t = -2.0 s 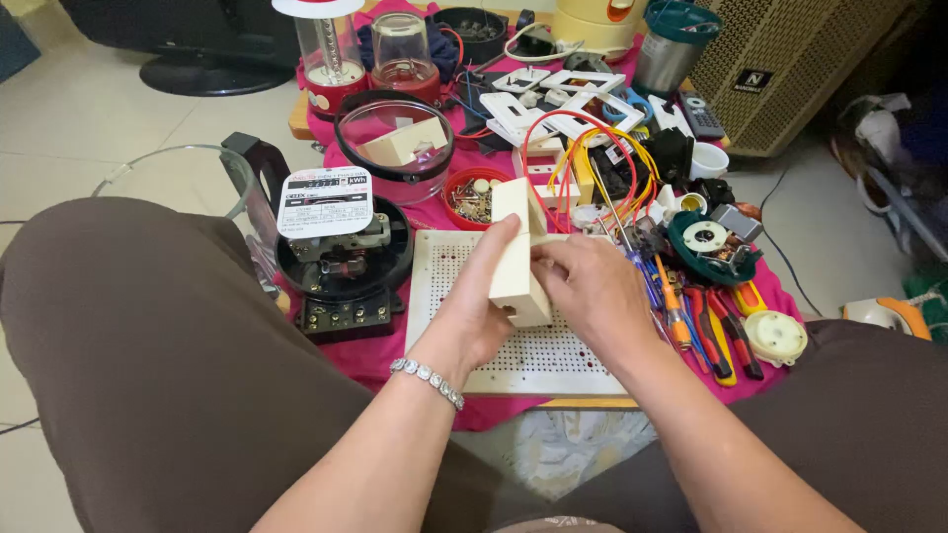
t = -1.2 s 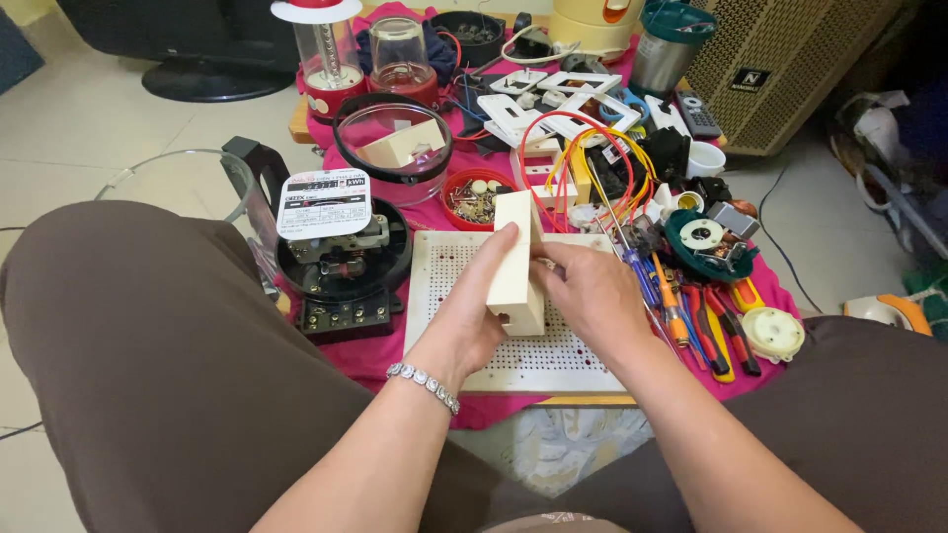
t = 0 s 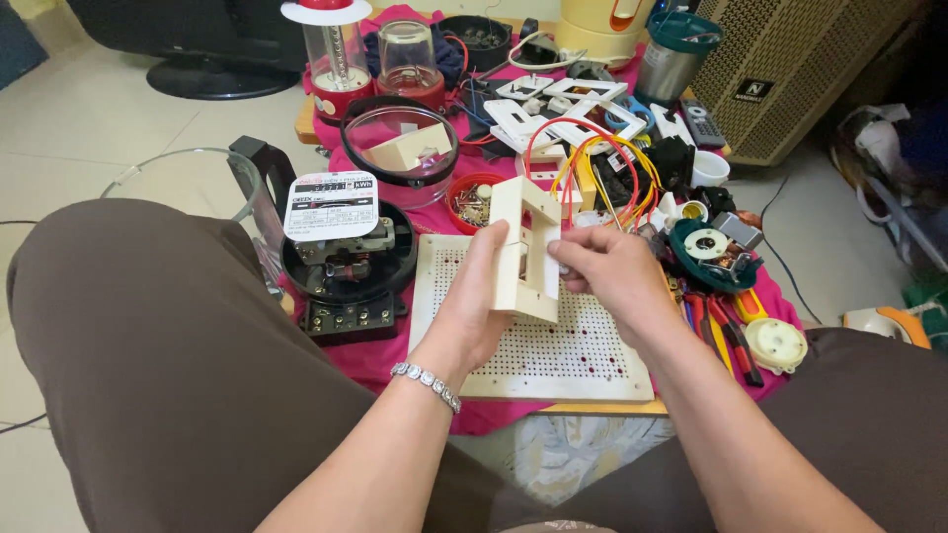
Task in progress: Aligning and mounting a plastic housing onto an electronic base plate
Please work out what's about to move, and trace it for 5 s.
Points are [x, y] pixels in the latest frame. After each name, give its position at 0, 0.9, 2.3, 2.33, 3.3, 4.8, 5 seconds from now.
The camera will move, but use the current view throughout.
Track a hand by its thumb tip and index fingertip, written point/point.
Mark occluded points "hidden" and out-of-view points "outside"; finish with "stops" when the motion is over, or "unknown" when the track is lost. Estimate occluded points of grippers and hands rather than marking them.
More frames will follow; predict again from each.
cream plastic housing box: [526, 249] [493, 231] [509, 242] [510, 243] [505, 237] [527, 246] [528, 250]
left hand: [503, 212]/[523, 228] [437, 208]/[479, 218] [470, 233]/[510, 253] [473, 233]/[514, 254] [462, 225]/[507, 248] [483, 223]/[522, 263] [485, 226]/[527, 267]
right hand: [552, 249]/[558, 244] [559, 249]/[557, 229] [525, 241]/[525, 233] [531, 232]/[532, 226] [524, 248]/[525, 242] [560, 206]/[562, 205] [563, 187]/[566, 182]

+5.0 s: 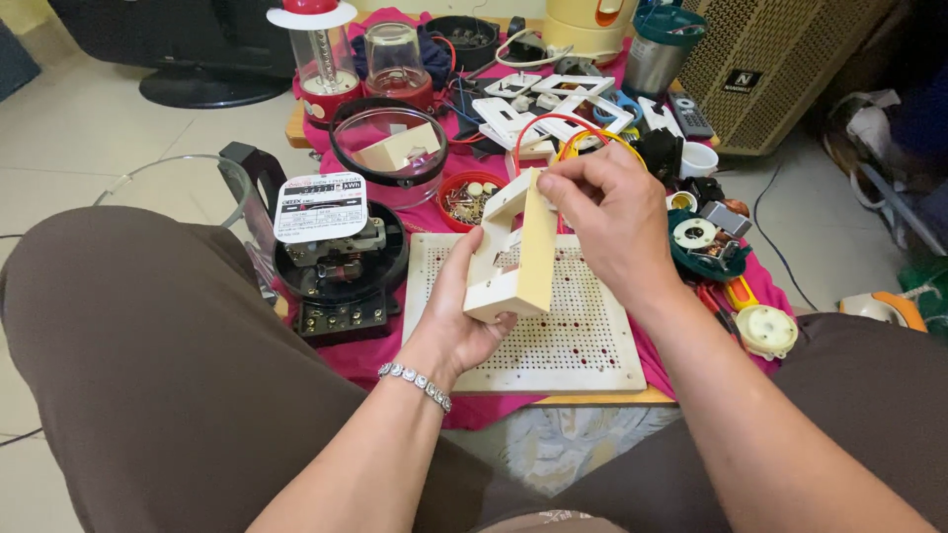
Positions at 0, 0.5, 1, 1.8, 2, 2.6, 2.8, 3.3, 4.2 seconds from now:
cream plastic housing box: [512, 246] [512, 254] [513, 282] [517, 296] [520, 286] [522, 282] [508, 283] [520, 279] [514, 279]
left hand: [469, 223]/[513, 263] [479, 224]/[475, 232] [514, 253]/[481, 238] [509, 259]/[476, 229] [509, 263]/[483, 232] [478, 241]/[475, 231] [478, 239]/[473, 233] [490, 241]/[469, 234] [489, 243]/[468, 233]
right hand: [544, 182]/[547, 176] [567, 222]/[569, 210] [529, 233]/[532, 231] [490, 239]/[489, 233] [525, 235]/[526, 230] [517, 228]/[516, 219] [498, 270]/[495, 264] [576, 299]/[575, 293] [549, 311]/[548, 304]

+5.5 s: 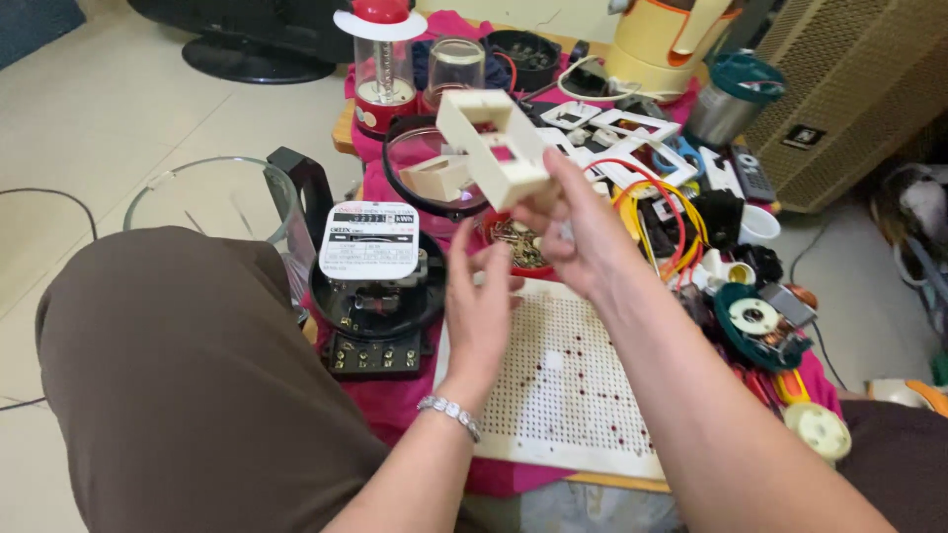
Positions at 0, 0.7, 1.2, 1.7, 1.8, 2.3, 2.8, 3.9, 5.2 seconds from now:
cream plastic housing box: [495, 147] [424, 170] stops
cream plastic housing box: [609, 217] [609, 217] [625, 209] [628, 263] [611, 276] [575, 283] [573, 325] [617, 329] [616, 330]
left hand: [502, 245]/[465, 223] [568, 289]/[538, 231] [563, 293]/[538, 239] [581, 319]/[553, 277] [581, 321]/[549, 283] [545, 299]/[538, 295] [533, 330]/[532, 339] [569, 354]/[557, 289] [565, 341]/[542, 297]
right hand: [551, 141]/[543, 184] [616, 199]/[621, 201] [607, 229]/[612, 243] [601, 251]/[608, 268] [585, 269]/[587, 284] [578, 277]/[577, 298] [605, 338]/[602, 304] [590, 298]/[593, 283] [603, 293]/[612, 285]

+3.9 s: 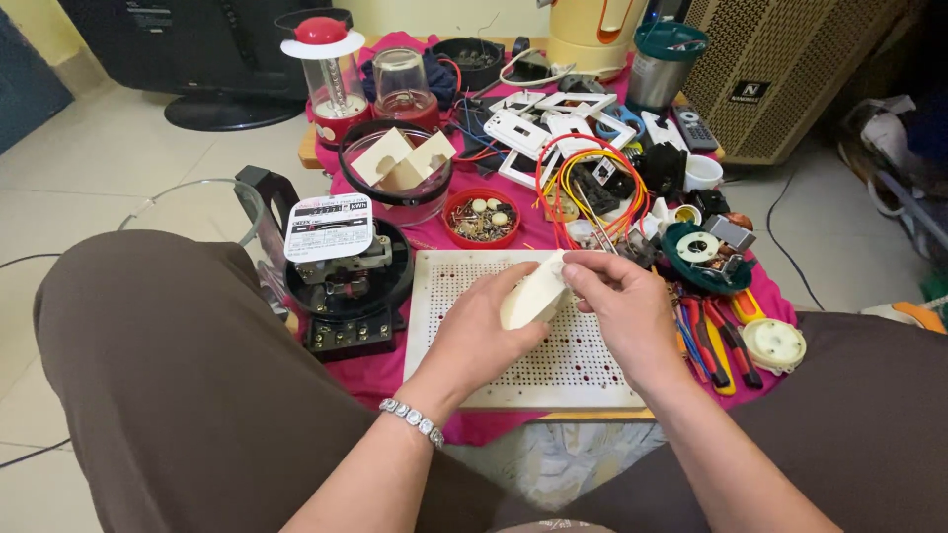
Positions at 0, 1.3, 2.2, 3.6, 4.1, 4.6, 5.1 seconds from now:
left hand: [543, 329]/[529, 264] [540, 317]/[517, 274] [537, 317]/[517, 279] [530, 313]/[510, 276] stops
right hand: [565, 270]/[568, 255] [579, 264]/[588, 255] [582, 249]/[590, 252] [586, 255]/[597, 253] [527, 284]/[535, 285] [524, 267]/[533, 273] [586, 233]/[596, 237]

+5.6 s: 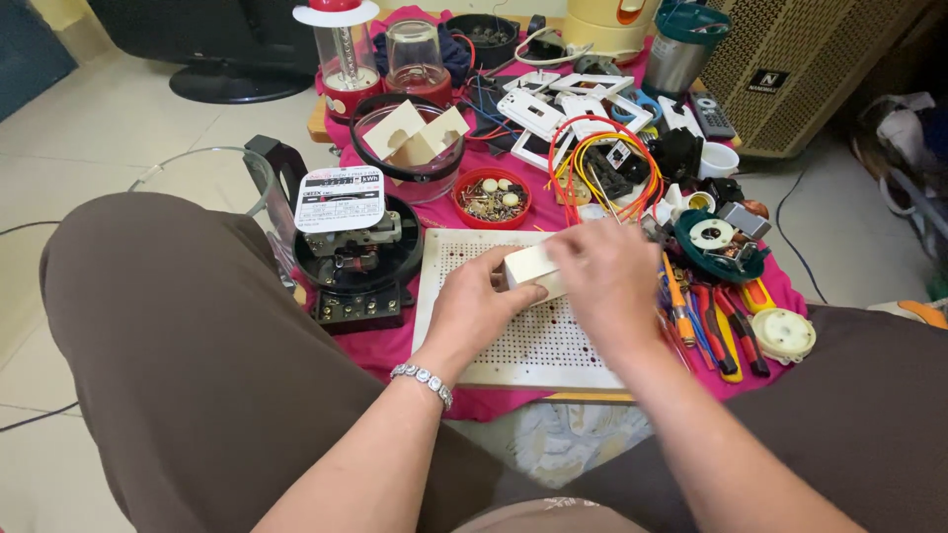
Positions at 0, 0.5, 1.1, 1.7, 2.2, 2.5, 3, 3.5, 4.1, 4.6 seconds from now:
left hand: [542, 295]/[523, 260] [542, 292]/[525, 257] [540, 296]/[525, 256] [533, 285]/[533, 237] [548, 311]/[500, 231] [527, 306]/[490, 238] [526, 308]/[491, 244] stops
right hand: [548, 241]/[558, 243] [521, 272]/[531, 272] [545, 259]/[552, 261] [624, 220]/[629, 224] [602, 258]/[609, 257] [579, 285]/[581, 282] [569, 250]/[572, 249] [558, 230]/[562, 229] [559, 224]/[564, 223] [559, 281]/[562, 284]

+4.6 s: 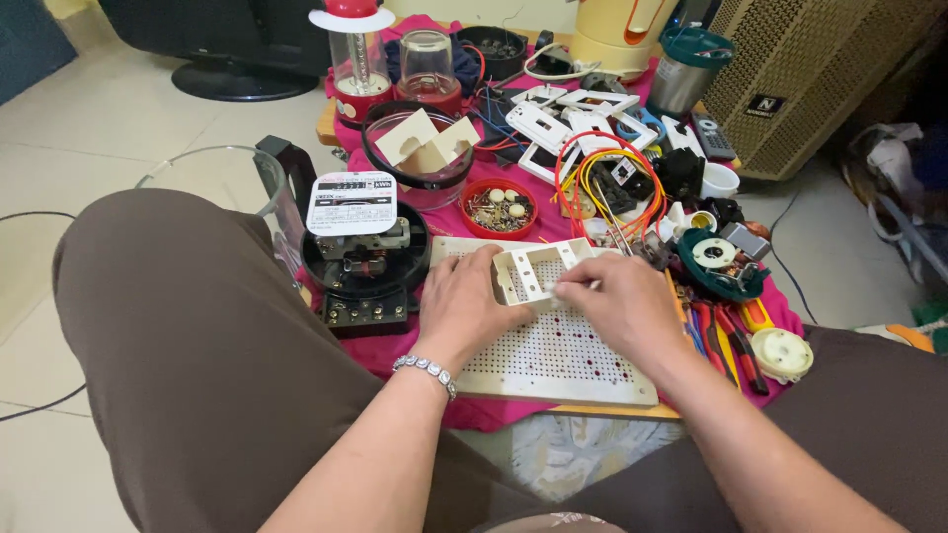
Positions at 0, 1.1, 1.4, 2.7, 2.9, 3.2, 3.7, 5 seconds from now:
left hand: [530, 314]/[493, 252] [532, 313]/[492, 253] [531, 313]/[493, 254] [524, 309]/[485, 250] [523, 311]/[483, 249] [528, 311]/[488, 248] [526, 309]/[488, 249] [569, 311]/[529, 251]
right hand: [563, 286]/[565, 289] [526, 275]/[528, 277] [520, 262]/[524, 260] [514, 247]/[515, 248] [523, 272]/[527, 275] [521, 263]/[522, 264] [552, 283]/[552, 288] [580, 256]/[584, 257]

